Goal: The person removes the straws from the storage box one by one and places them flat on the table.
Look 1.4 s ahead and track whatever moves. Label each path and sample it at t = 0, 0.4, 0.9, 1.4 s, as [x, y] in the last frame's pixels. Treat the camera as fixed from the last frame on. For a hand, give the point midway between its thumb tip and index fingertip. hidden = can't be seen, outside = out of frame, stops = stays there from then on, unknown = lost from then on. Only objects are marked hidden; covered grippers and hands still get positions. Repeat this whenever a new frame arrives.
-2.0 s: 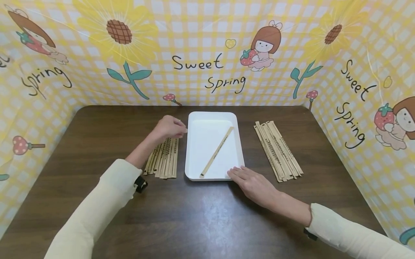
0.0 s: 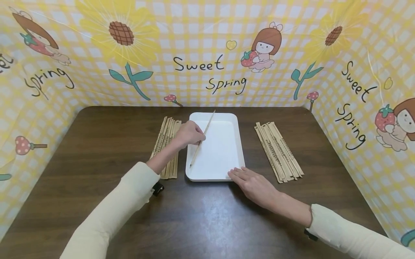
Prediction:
straw in brown paper wrapper: [203, 138] [178, 130] [157, 138] hidden
left hand: [196, 138] [171, 132] [153, 136] unknown

